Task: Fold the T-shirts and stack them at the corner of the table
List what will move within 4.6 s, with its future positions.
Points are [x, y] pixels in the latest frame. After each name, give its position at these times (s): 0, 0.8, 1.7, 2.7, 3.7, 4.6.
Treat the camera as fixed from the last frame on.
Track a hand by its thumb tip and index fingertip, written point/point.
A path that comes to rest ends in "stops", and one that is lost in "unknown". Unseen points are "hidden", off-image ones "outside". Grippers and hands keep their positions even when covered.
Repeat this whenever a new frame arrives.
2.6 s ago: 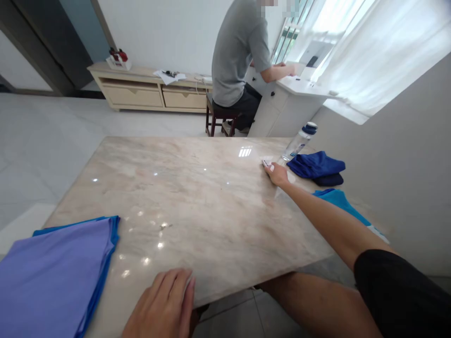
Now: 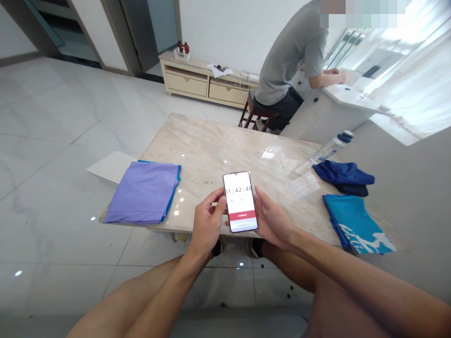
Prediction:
smartphone: [240, 202] [238, 201] [237, 201] [225, 190] [108, 174] hidden
purple T-shirt: [144, 192] [144, 192] [144, 192] [144, 192] [144, 192] [146, 181]
left hand: [228, 194]/[229, 188] [227, 194]/[228, 187] [225, 194]/[226, 187] [210, 192]/[217, 199] [114, 183]/[125, 191] [152, 194]/[147, 191]
right hand: [250, 185]/[230, 188] [247, 194]/[226, 193] [247, 195]/[224, 194] [238, 175]/[214, 180] [227, 192]/[220, 193] [154, 192]/[150, 196]

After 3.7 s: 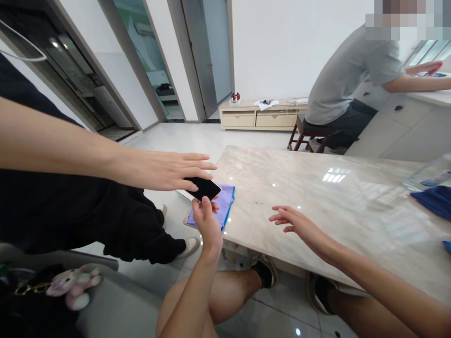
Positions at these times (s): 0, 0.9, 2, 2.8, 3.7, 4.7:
purple T-shirt: [221, 204] [210, 194] hidden hidden outside hidden
left hand: [206, 193]/[208, 199] [218, 205]/[214, 202] unknown
right hand: [278, 210]/[271, 211] [218, 204]/[216, 206] unknown

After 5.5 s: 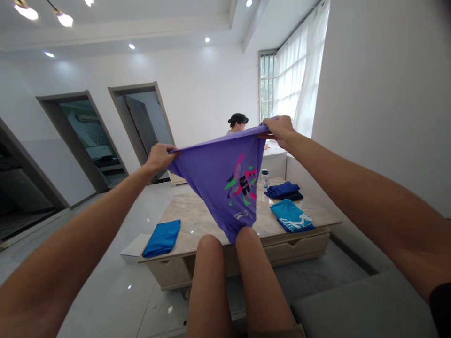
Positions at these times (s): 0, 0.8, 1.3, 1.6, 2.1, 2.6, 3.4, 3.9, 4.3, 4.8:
purple T-shirt: [227, 180] [238, 215] [210, 192] [224, 215] [229, 224] [230, 223] [220, 202] [222, 201] [230, 228] [223, 220]
left hand: [182, 153]/[178, 154] [211, 205]/[209, 208] [231, 201]/[230, 201] [232, 226]/[229, 229] [224, 212]/[223, 213] [227, 208]/[227, 209] [195, 195]/[189, 193] [177, 180]/[173, 182] [182, 234]/[181, 238] [188, 206]/[188, 208]

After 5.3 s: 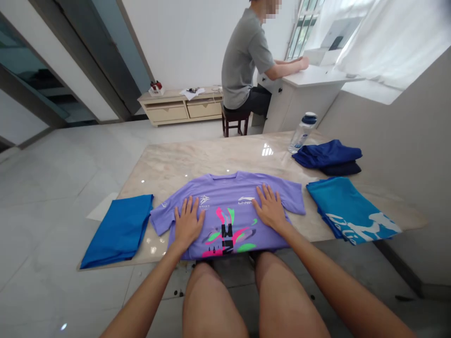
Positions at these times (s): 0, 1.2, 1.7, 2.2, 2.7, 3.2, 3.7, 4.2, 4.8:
purple T-shirt: [228, 214] [229, 208] [230, 214] [232, 215] [230, 210] [230, 213] [230, 217] [229, 214] [225, 194]
left hand: [202, 211]/[198, 199] [179, 276]/[177, 264] [163, 281]/[160, 276] unknown
right hand: [254, 200]/[257, 188] [291, 251]/[293, 246] [307, 260]/[300, 255] [285, 170]/[291, 172] [289, 167]/[291, 168] [264, 168]/[263, 160] [256, 171]/[258, 162] [250, 155]/[250, 154] [267, 177]/[264, 178]

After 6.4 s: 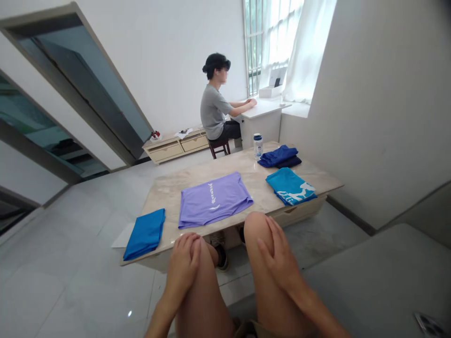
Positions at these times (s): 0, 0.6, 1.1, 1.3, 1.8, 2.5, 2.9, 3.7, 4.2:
purple T-shirt: [214, 200] [212, 200] [213, 201] [211, 204] [210, 211] [204, 214] [205, 215] stops
left hand: [198, 242]/[202, 239] [251, 199]/[242, 198] [244, 199]/[241, 200] [239, 201]/[238, 203] [233, 210]/[234, 213] [184, 217]/[184, 218] [187, 228]/[186, 228] [186, 221]/[186, 221] [201, 209]/[197, 211]
right hand: [260, 239]/[265, 218] [279, 252]/[284, 232] [282, 232]/[278, 228] [261, 207]/[262, 213] [235, 179]/[239, 180] [202, 189]/[205, 193] [225, 199]/[226, 200] [218, 204]/[222, 205] [216, 209]/[218, 206]

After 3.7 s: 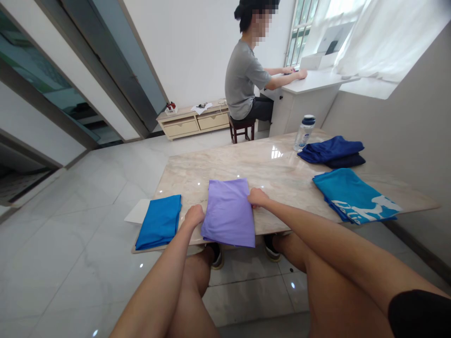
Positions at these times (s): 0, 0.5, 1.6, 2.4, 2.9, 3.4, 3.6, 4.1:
purple T-shirt: [229, 212] [231, 214] [233, 189] [241, 210] [261, 202] outside [427, 184] [356, 187]
left hand: [206, 214]/[205, 213] [225, 203]/[219, 204] [203, 177]/[200, 181] [222, 214]/[221, 209] [234, 227]/[224, 227] [261, 228]/[253, 224] [256, 228]/[250, 225] [252, 229]/[246, 224]
right hand: [245, 200]/[249, 202] [244, 206]/[248, 204] [255, 164]/[260, 168] [249, 202]/[257, 199] [268, 190]/[270, 185] outside outside [411, 256]/[409, 260]

